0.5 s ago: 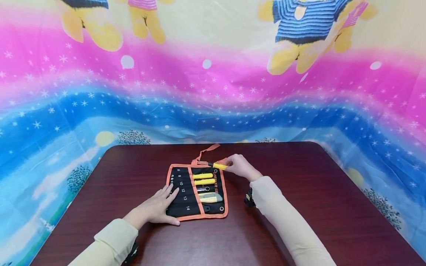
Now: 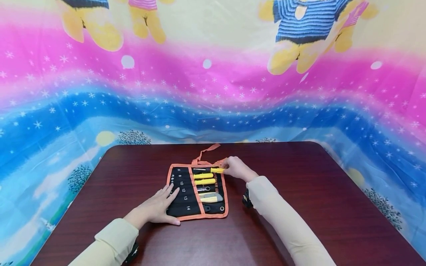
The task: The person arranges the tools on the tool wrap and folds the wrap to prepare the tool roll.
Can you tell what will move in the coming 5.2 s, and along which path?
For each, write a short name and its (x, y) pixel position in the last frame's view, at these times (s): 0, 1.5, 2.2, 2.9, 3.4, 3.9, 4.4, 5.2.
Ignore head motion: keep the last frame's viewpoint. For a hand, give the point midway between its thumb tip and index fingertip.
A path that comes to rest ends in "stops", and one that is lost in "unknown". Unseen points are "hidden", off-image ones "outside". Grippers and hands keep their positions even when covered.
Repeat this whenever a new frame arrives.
yellow-handled screwdriver: (215, 170) (211, 170) (205, 170) (201, 170) stops
right hand: (223, 171) (218, 170) (213, 167) (209, 169) (208, 169) (205, 169) (208, 168) (218, 207)

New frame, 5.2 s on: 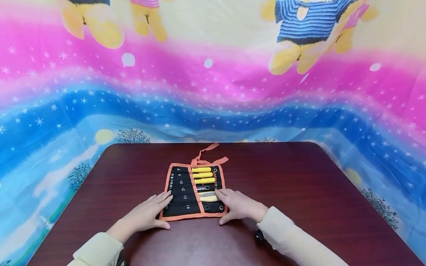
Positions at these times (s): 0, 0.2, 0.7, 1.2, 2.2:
black tool wrap with orange trim: (196, 191) (196, 192) (195, 190) (195, 184) (195, 181)
left hand: (174, 212) (174, 211) (172, 212) (172, 197) (174, 175)
right hand: (218, 206) (219, 206) (221, 208) (223, 194) (218, 176)

